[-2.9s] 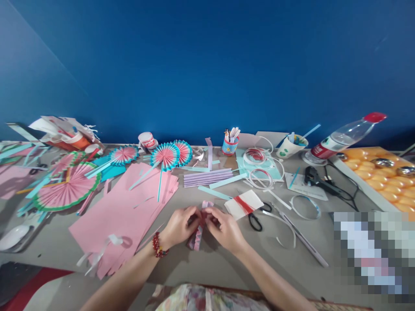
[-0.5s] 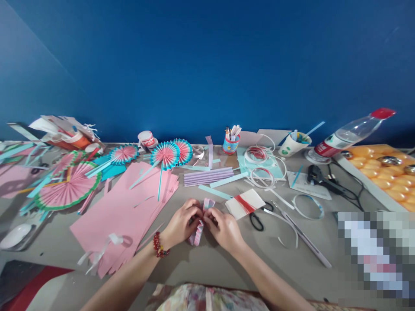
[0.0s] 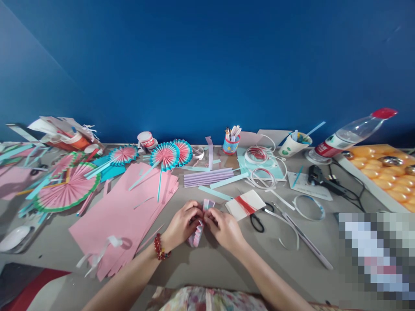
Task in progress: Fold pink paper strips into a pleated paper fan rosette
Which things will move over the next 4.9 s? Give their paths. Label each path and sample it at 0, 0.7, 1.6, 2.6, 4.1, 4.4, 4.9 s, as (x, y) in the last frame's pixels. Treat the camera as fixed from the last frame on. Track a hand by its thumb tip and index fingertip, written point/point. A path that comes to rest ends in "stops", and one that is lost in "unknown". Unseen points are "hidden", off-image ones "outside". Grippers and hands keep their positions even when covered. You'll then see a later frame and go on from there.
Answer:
pink pleated paper fan: (202, 222) (203, 223) (206, 218) (212, 225) (203, 227) (200, 226) (196, 224)
black-handled scissors: (255, 215) (255, 215) (255, 215) (255, 215) (257, 210) (268, 208) (291, 206)
left hand: (199, 220)/(203, 220) (200, 219)/(202, 224) (194, 211)/(194, 218) (202, 223)/(204, 227) (199, 218)/(198, 221) (198, 217)/(195, 221) (196, 216)/(197, 216)
right hand: (208, 218)/(206, 221) (209, 218)/(206, 221) (221, 219)/(220, 224) (211, 215)/(209, 219) (264, 216)/(261, 210) (278, 211)/(275, 209) (297, 214)/(296, 209)

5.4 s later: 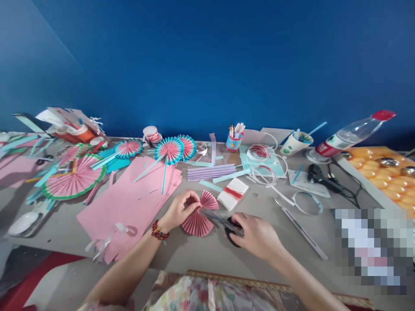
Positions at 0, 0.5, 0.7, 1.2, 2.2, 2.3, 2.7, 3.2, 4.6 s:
black-handled scissors: (226, 224) (220, 221) (219, 220) (219, 217) (214, 212) (214, 212) (214, 213) (213, 213) (222, 218)
left hand: (198, 203)/(198, 203) (197, 199)/(194, 200) (197, 200)/(193, 200) (200, 198)/(197, 199) (201, 196)/(199, 197) (201, 197)/(199, 197) (201, 197)/(197, 197) (201, 197)/(197, 196) (202, 194)/(199, 193)
right hand: (234, 231)/(235, 225) (227, 229)/(229, 223) (225, 228)/(226, 221) (224, 224)/(226, 219) (216, 220)/(220, 210) (216, 220)/(219, 210) (215, 221)/(219, 211) (215, 220)/(219, 210) (222, 226)/(225, 215)

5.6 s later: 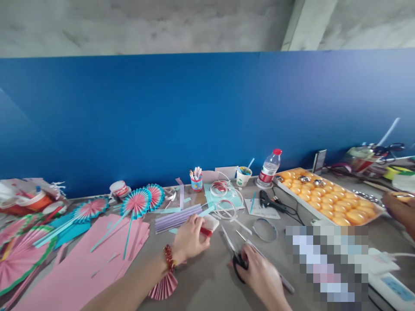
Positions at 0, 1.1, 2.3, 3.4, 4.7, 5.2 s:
pink pleated paper fan: (163, 282) (168, 254) (190, 247) (190, 247) (192, 244) (191, 242)
black-handled scissors: (235, 256) (208, 253) stops
white card wound with red thread: (207, 228) (237, 212) stops
left hand: (207, 237)/(206, 225) (170, 251)/(168, 256) (191, 268)/(194, 248) (189, 256)/(192, 258) (187, 249)/(190, 260) (187, 251)/(186, 260)
right hand: (236, 260)/(244, 262) (218, 245)/(222, 252) (192, 245)/(196, 246) (194, 244)/(195, 242) (197, 237)/(197, 235) (194, 238)/(194, 237)

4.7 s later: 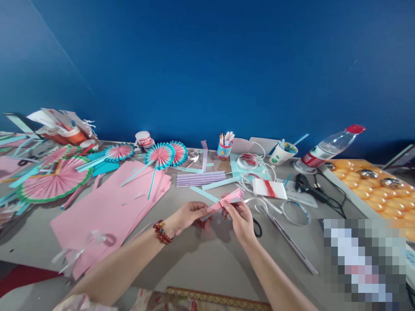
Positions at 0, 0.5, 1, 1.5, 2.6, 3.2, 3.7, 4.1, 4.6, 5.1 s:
pink pleated paper fan: (220, 206) (219, 204) (221, 207) (222, 207) (216, 213) (212, 206) (212, 206) (212, 204) (209, 201) (208, 202)
left hand: (213, 208)/(212, 218) (213, 211)/(209, 217) (215, 215)/(208, 222) (213, 215)/(209, 220) (216, 214)/(216, 224) (212, 206)/(211, 213) (211, 205)/(212, 215) (211, 208)/(211, 206) (208, 204)/(207, 202) (207, 203)/(206, 201)
right hand: (224, 201)/(222, 198) (221, 201)/(219, 199) (230, 199)/(225, 197) (240, 195)/(231, 200) (228, 197)/(219, 204) (213, 207)/(213, 206) (215, 207)/(214, 208) (219, 204)/(215, 201) (213, 212)/(209, 204) (215, 209)/(210, 207)

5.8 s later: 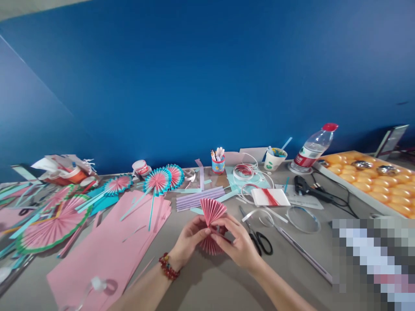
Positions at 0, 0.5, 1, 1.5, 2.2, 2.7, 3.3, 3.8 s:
pink pleated paper fan: (209, 226) (202, 217) (208, 226) (207, 224) (203, 224) (203, 225) (205, 238) (200, 233)
white card wound with red thread: (270, 197) (270, 197) (270, 197) (270, 197) (270, 197) (270, 197) (261, 198) (255, 182)
left hand: (210, 229)/(212, 222) (201, 218)/(203, 215) (209, 228)/(210, 222) (206, 225)/(207, 219) (204, 222)/(209, 221) (202, 222)/(207, 220) (206, 234)/(212, 244) (199, 235)/(203, 235)
right hand: (215, 234)/(212, 227) (214, 242)/(211, 221) (224, 223)/(226, 201) (227, 221)/(228, 212) (218, 239)/(217, 236) (215, 253)/(211, 247) (265, 204)/(262, 205) (254, 190)/(258, 191)

